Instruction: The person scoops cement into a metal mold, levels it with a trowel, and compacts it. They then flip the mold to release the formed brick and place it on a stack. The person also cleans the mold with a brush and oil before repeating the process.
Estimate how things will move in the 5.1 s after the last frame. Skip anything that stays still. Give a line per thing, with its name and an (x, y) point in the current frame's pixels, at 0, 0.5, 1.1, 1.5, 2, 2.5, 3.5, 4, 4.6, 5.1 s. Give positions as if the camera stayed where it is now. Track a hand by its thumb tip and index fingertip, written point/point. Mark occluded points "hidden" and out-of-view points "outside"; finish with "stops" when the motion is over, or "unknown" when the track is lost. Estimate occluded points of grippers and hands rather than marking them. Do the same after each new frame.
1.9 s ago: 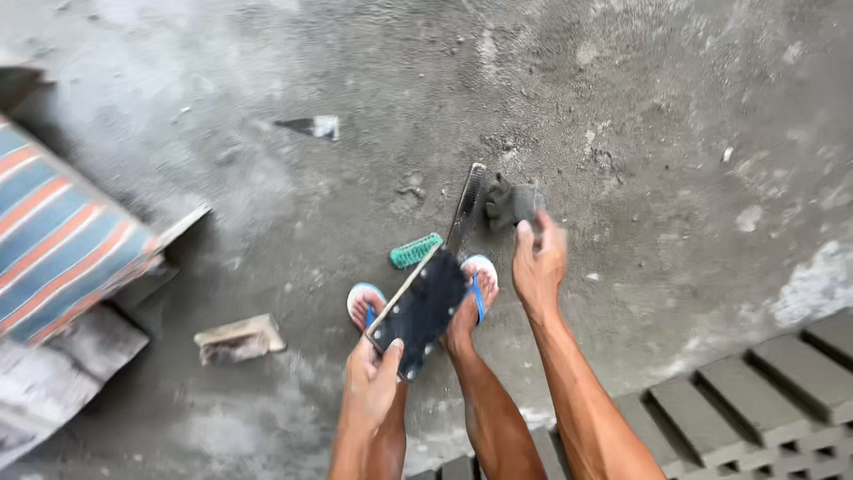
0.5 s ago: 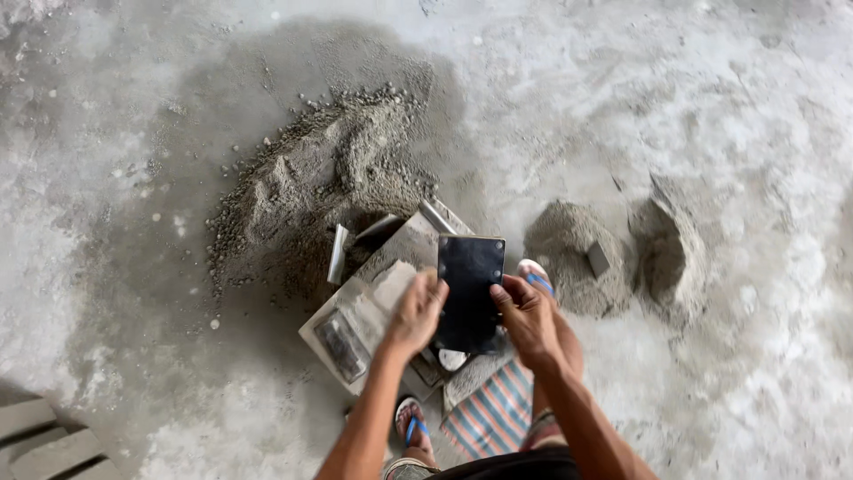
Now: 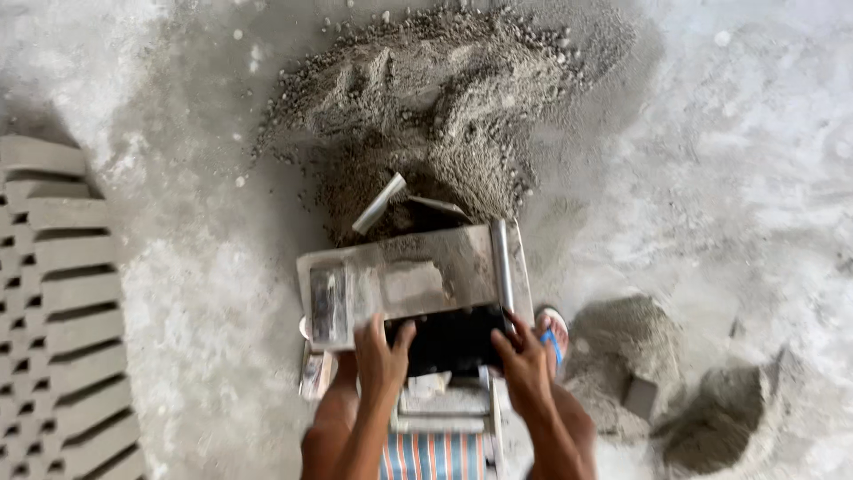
black riveted base plate: (450, 341) (417, 294) (409, 270) (414, 302) (414, 304) (414, 304) (414, 304) (414, 304) hidden hidden
rectangular metal brick mold with handles: hidden (440, 368) (440, 368) (440, 368) (440, 368) (451, 362) (431, 287) stops
pale metal scoop plate: (380, 204) (380, 204) (380, 204) (380, 204) (380, 204) (380, 204) (380, 204) (380, 203) (381, 172) (364, 227)
gray cement-coated scoop plate: (439, 209) (439, 209) (439, 209) (439, 209) (439, 209) (439, 209) (439, 209) (438, 212) (451, 159) (462, 191)
left hand: (409, 325)/(379, 312) (399, 299)/(371, 293) (394, 279)/(374, 275) (395, 308)/(370, 302) (384, 365)/(379, 373) (394, 344)/(387, 350) (336, 295)/(348, 302) (362, 228)/(353, 215) (366, 170)/(364, 166) (351, 210)/(351, 209)
right hand: (495, 333)/(501, 311) (438, 293)/(461, 284) (424, 266)/(442, 259) (430, 299)/(453, 291) (457, 387)/(444, 359) (496, 360)/(506, 348) (482, 276)/(483, 286) (421, 221)/(423, 208) (431, 157)/(435, 155) (435, 187)/(444, 197)

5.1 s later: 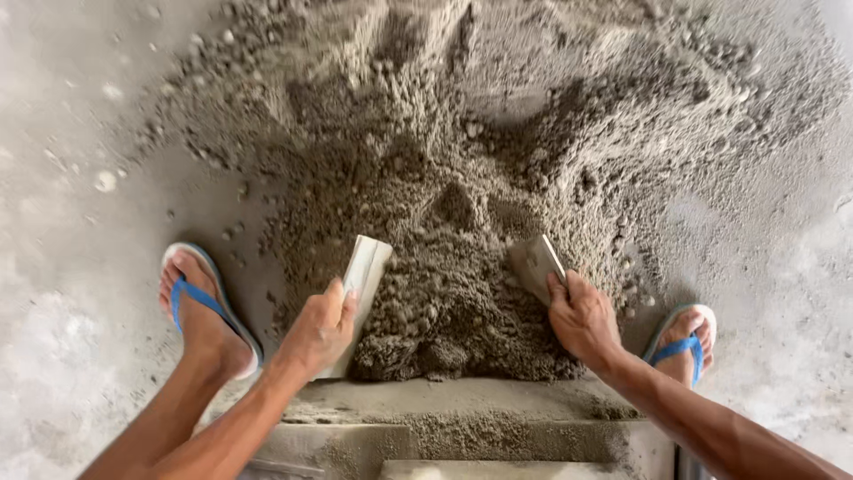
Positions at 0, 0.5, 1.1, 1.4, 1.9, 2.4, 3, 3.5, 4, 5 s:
rectangular metal brick mold with handles: (493, 472) (493, 472) (493, 472) (493, 472) (493, 472) (493, 472) (493, 472) (493, 472) (493, 472) outside
pale metal scoop plate: (353, 304) (405, 277) outside outside outside outside outside outside (424, 316) (458, 275)
gray cement-coated scoop plate: (542, 271) (534, 261) outside outside outside outside outside outside (646, 287) (550, 272)
left hand: (353, 302)/(346, 290) (408, 300)/(402, 283) outside outside outside outside outside outside (423, 360)/(419, 317) outside
right hand: (544, 284)/(554, 306) (536, 279)/(523, 302) outside outside outside outside outside outside (675, 319)/(688, 327) outside

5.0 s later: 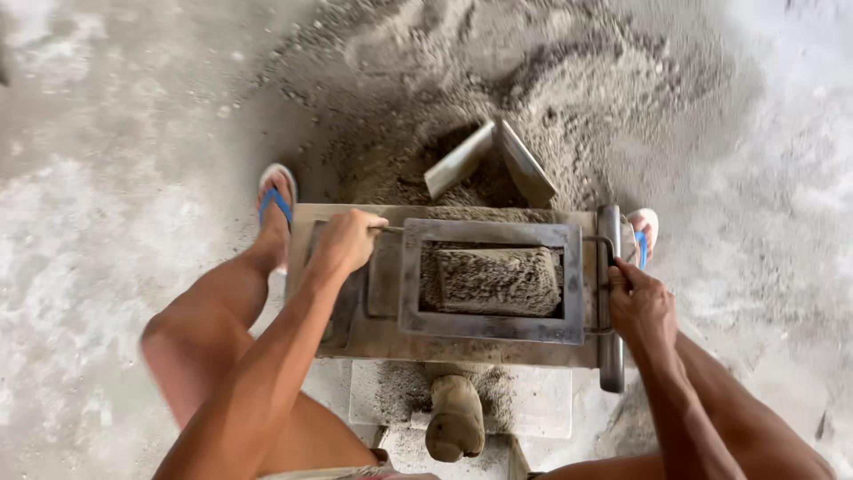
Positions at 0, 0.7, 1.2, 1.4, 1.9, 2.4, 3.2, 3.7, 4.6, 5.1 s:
wooden tamping block: hidden (213, 409) (187, 359) (88, 273) (503, 269) (523, 269) (475, 279) (484, 276) (492, 281) (490, 283)
thick steel rod: (610, 299) hidden hidden hidden (610, 301) (628, 293) (565, 315) (590, 308) (541, 353) (544, 355)
left hand: (376, 232)/(383, 228) (214, 372)/(191, 364) (195, 361)/(172, 339) (75, 266)/(49, 222) (565, 301)/(537, 243) (569, 302)/(554, 255) (443, 328)/(446, 239) (442, 329)/(450, 244) (462, 332)/(452, 240) (455, 322)/(454, 246)
right hand: (609, 273)/(609, 268) (147, 328)/(162, 333) (108, 302)/(142, 322) (134, 234)/(85, 168) (603, 269)/(616, 268) (620, 269)/(633, 272) (534, 301)/(521, 329) (604, 332)/(582, 316) (568, 325)/(542, 331) (554, 304)/(528, 339)

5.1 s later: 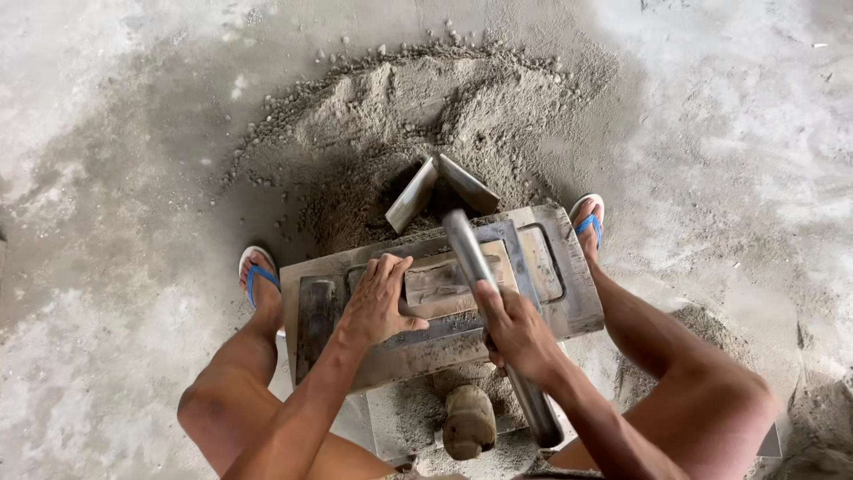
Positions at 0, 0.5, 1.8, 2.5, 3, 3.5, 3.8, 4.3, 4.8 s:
wooden tamping block: (448, 283) (456, 279) (127, 435) hidden hidden hidden hidden hidden hidden
thick steel rod: (503, 328) (535, 318) (563, 288) stops
flat blue-gray trowel plate: hidden hidden hidden hidden hidden (776, 425) (720, 459) outside outside
left hand: (428, 323)/(411, 261) (457, 319)/(437, 247) (166, 435)/(119, 408) (247, 300)/(232, 275) (420, 275)/(425, 240) (726, 296)/(728, 270) outside/(830, 398) (806, 449)/(774, 436) outside/(835, 432)
right hand: (486, 280)/(478, 314) (551, 326)/(524, 347) (151, 419)/(102, 412) (299, 337)/(284, 319) (418, 282)/(435, 243) (761, 330)/(756, 313) (758, 443)/(758, 452) outside outside

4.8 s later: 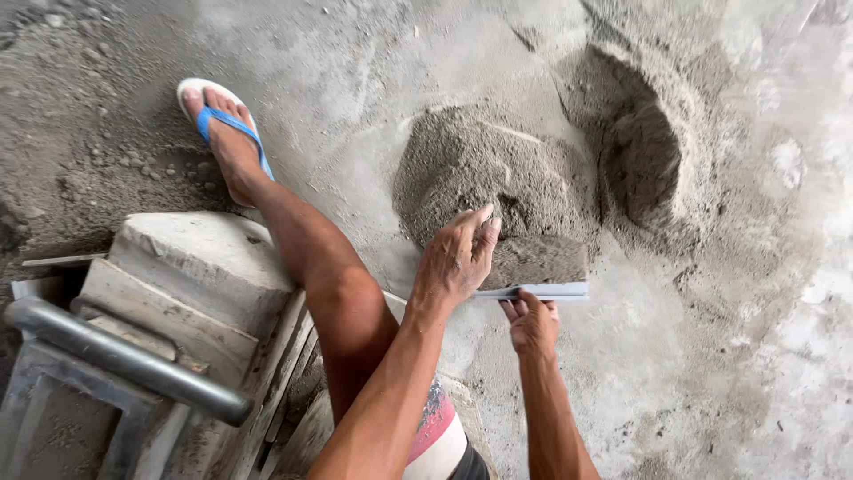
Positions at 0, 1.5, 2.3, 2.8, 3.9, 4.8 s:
flat blue-gray trowel plate: (530, 273) outside outside outside outside (511, 266)
left hand: (501, 217)/(491, 204) outside outside outside outside (446, 215)/(448, 174)
right hand: (519, 289)/(537, 292) outside (43, 386)/(46, 340) (55, 424)/(92, 377) outside/(0, 318) (514, 255)/(530, 242)

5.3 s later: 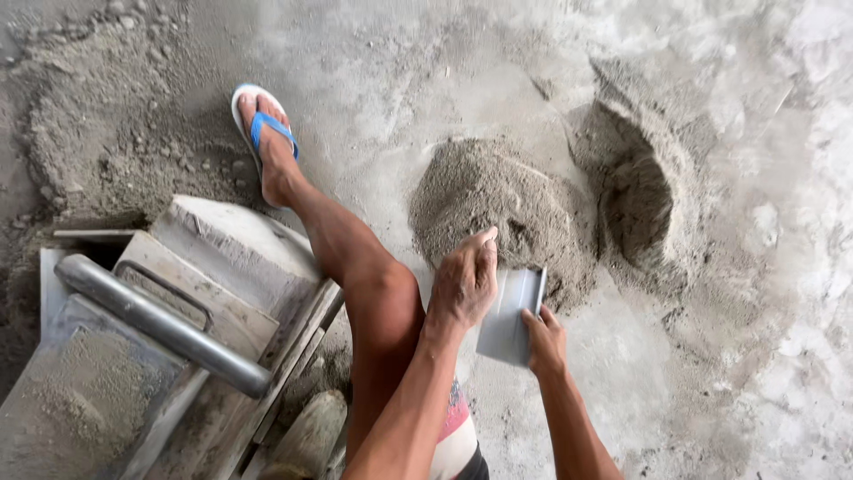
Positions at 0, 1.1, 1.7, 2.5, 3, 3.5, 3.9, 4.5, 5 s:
flat blue-gray trowel plate: (510, 315) (34, 385) outside outside (28, 339) (26, 373) outside (46, 375) (477, 213)
left hand: (490, 236)/(497, 225) outside outside outside outside outside outside outside (391, 204)/(393, 176)
right hand: (519, 309)/(534, 301) (16, 391)/(26, 332) outside outside (20, 350)/(38, 307) (5, 383)/(47, 337) (4, 467)/(1, 438) (25, 383)/(51, 292) (502, 193)/(493, 166)

